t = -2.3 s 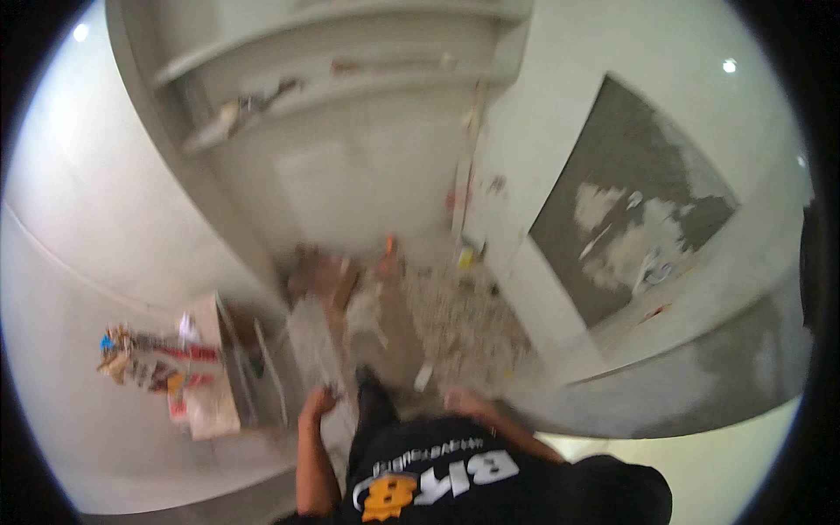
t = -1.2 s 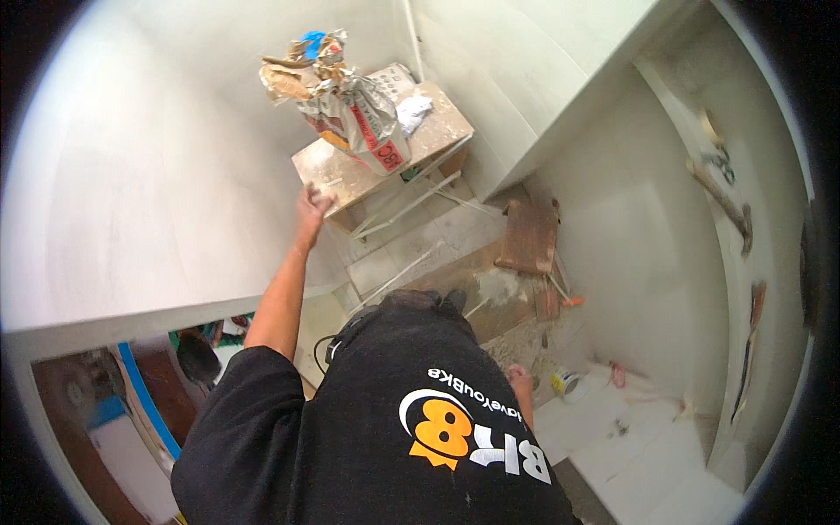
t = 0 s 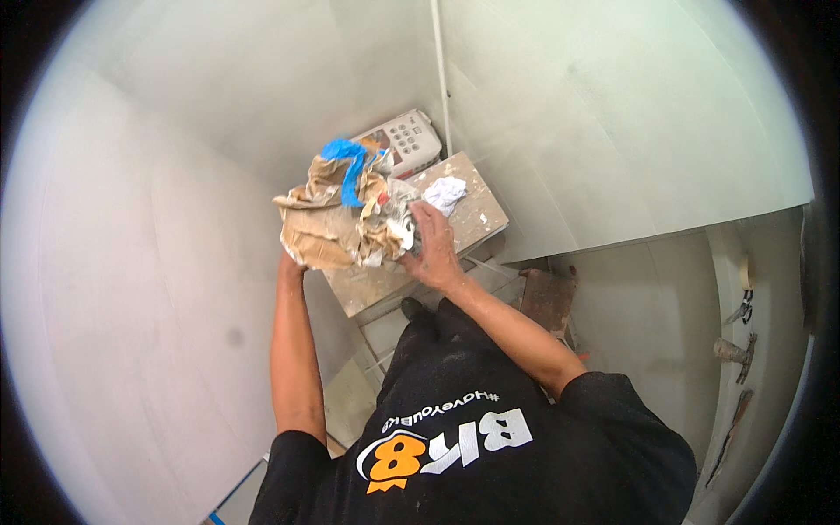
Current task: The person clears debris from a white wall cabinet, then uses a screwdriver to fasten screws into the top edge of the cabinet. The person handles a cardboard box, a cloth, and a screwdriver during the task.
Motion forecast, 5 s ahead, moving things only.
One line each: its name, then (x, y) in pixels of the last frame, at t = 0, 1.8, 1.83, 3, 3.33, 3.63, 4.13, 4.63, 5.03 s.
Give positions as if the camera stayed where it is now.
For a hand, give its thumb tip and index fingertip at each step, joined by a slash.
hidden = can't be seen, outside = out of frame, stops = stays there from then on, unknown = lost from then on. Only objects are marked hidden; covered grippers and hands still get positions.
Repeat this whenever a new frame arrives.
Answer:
opened paper cement bag: (352, 217) (399, 84) (396, 88) (386, 108) stops
small paint-stained wooden table: (413, 236) (413, 236) (413, 236) (396, 232) (398, 236) (407, 225) (430, 225) (442, 235) (426, 222)
crumpled white cloth: (445, 196) (445, 196) (445, 196) (434, 199) (431, 201) (429, 194) (447, 196) (480, 228) (465, 282)
left hand: (336, 232)/(319, 198) (385, 76)/(370, 72) (382, 83)/(365, 78) (294, 245)/(311, 244) (292, 246)/(310, 246) (289, 232)/(302, 231) (284, 170)/(296, 171) (354, 114)/(369, 126) (426, 86)/(435, 105)
right hand: (398, 253)/(415, 205) (413, 88)/(422, 83) (414, 91)/(423, 86) (500, 199)/(498, 210) (499, 202)/(495, 209) (500, 206)/(496, 211) (500, 242)/(509, 243) (510, 319)/(512, 324) (436, 370)/(438, 372)

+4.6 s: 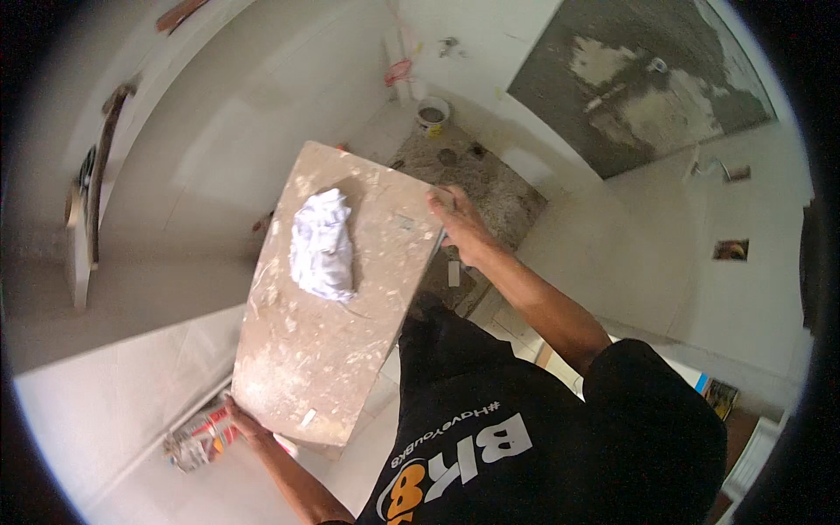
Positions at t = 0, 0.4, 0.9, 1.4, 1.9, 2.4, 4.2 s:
small paint-stained wooden table: (335, 294) (312, 322) (342, 322) (344, 282) (353, 262) (377, 296) (287, 289)
crumpled white cloth: (323, 245) (380, 265) (439, 316) (433, 271) (437, 279) (452, 320) hidden
left hand: (225, 394)/(238, 375) (179, 321)/(201, 308) (220, 240)/(238, 236) (234, 212)/(240, 216) (261, 187)/(269, 186) (284, 279)/(278, 269) unknown
right hand: (429, 193)/(440, 189) (506, 289)/(511, 278) (512, 361)/(514, 347) (503, 345)/(504, 332) (494, 371)/(499, 363) (492, 393)/(500, 381) outside/(551, 496)

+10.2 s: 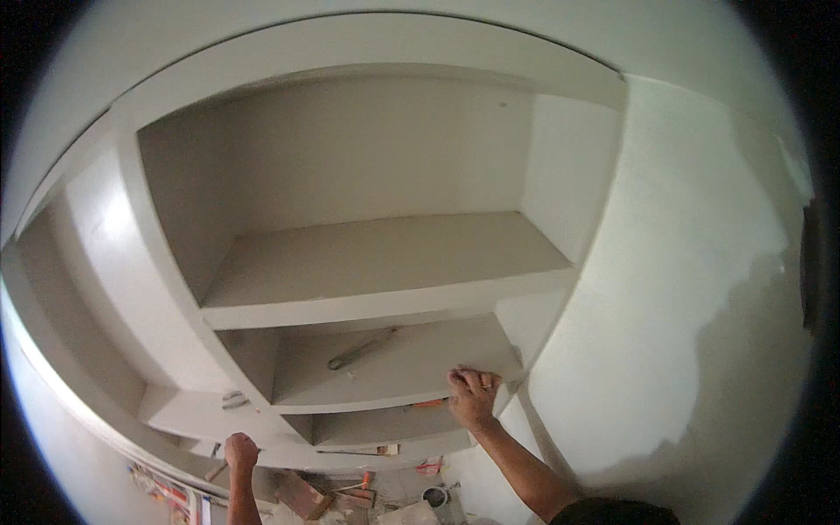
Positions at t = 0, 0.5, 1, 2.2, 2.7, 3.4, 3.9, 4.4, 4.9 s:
metal utility knife: (361, 349) (361, 349) (363, 346) (392, 472) (372, 520) (328, 523) (315, 515) outside outside
left hand: (255, 444)/(250, 438) (353, 383)/(344, 358) (355, 366)/(349, 347) (386, 494)/(382, 488) outside outside (330, 522)/(324, 522) outside outside
right hand: (461, 391)/(454, 378) (453, 408)/(456, 383) (523, 263)/(573, 222) (523, 295)/(536, 264) (407, 319)/(407, 276) (225, 311)/(234, 295) (244, 323)/(231, 294) (232, 320)/(219, 302) (274, 318)/(265, 293)

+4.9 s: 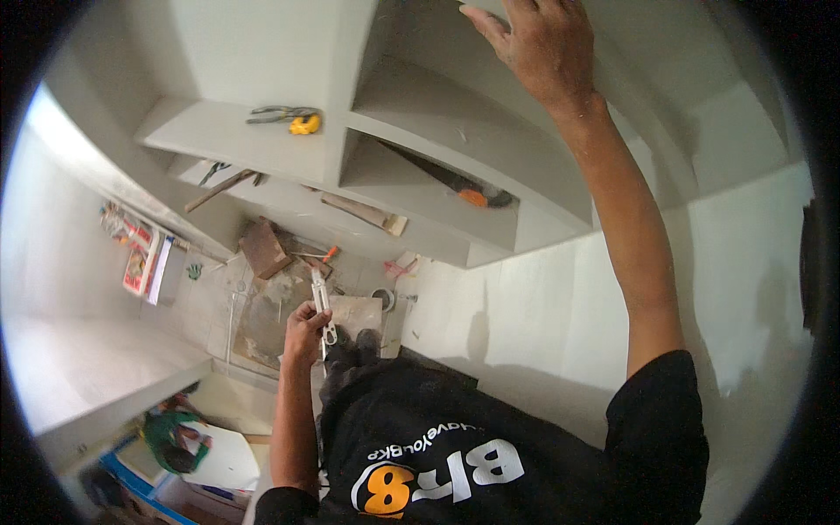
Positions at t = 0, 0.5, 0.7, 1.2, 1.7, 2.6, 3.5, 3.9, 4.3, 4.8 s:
metal utility knife: (323, 307) (315, 299) (321, 301) (335, 289) (328, 291) (388, 219) hidden hidden hidden hidden
left hand: (329, 312)/(323, 312) (319, 307)/(317, 307) (324, 308)/(321, 306) (339, 301)/(333, 295) (334, 304)/(330, 298) (385, 244)/(383, 236) unknown
right hand: (472, 3)/outside (389, 153)/(413, 110) (488, 192)/(521, 164) (514, 217)/(545, 193) (539, 233)/(570, 209) (722, 157)/(749, 147) unknown

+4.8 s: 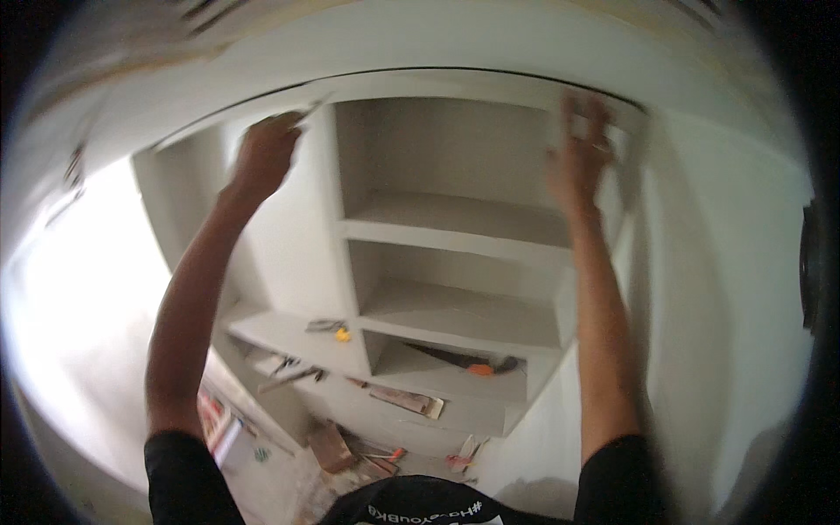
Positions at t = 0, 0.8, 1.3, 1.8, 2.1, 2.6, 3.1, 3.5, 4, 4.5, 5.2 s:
metal utility knife: (303, 114) (617, 98) (620, 99) (625, 103) (625, 100) (622, 98) (619, 98) (624, 101) (623, 99) (624, 98) (606, 94)
left hand: (300, 130)/(304, 117) (580, 105)/(610, 92) (589, 101)/(611, 92) (605, 103)/(610, 94) (604, 105)/(606, 96) (591, 101)/(615, 94) (587, 104)/(612, 95) (602, 110)/(617, 100) (594, 105)/(608, 93) (598, 106)/(609, 94) (575, 109)/(590, 92)
right hand: (553, 147)/(568, 95) (583, 165)/(610, 124) (585, 163)/(612, 123) (576, 159)/(610, 119) (579, 162)/(608, 122) (580, 164)/(609, 122) (576, 166)/(606, 123) (591, 161)/(608, 121) (589, 163)/(608, 124) (585, 164)/(608, 122) (575, 167)/(602, 127)

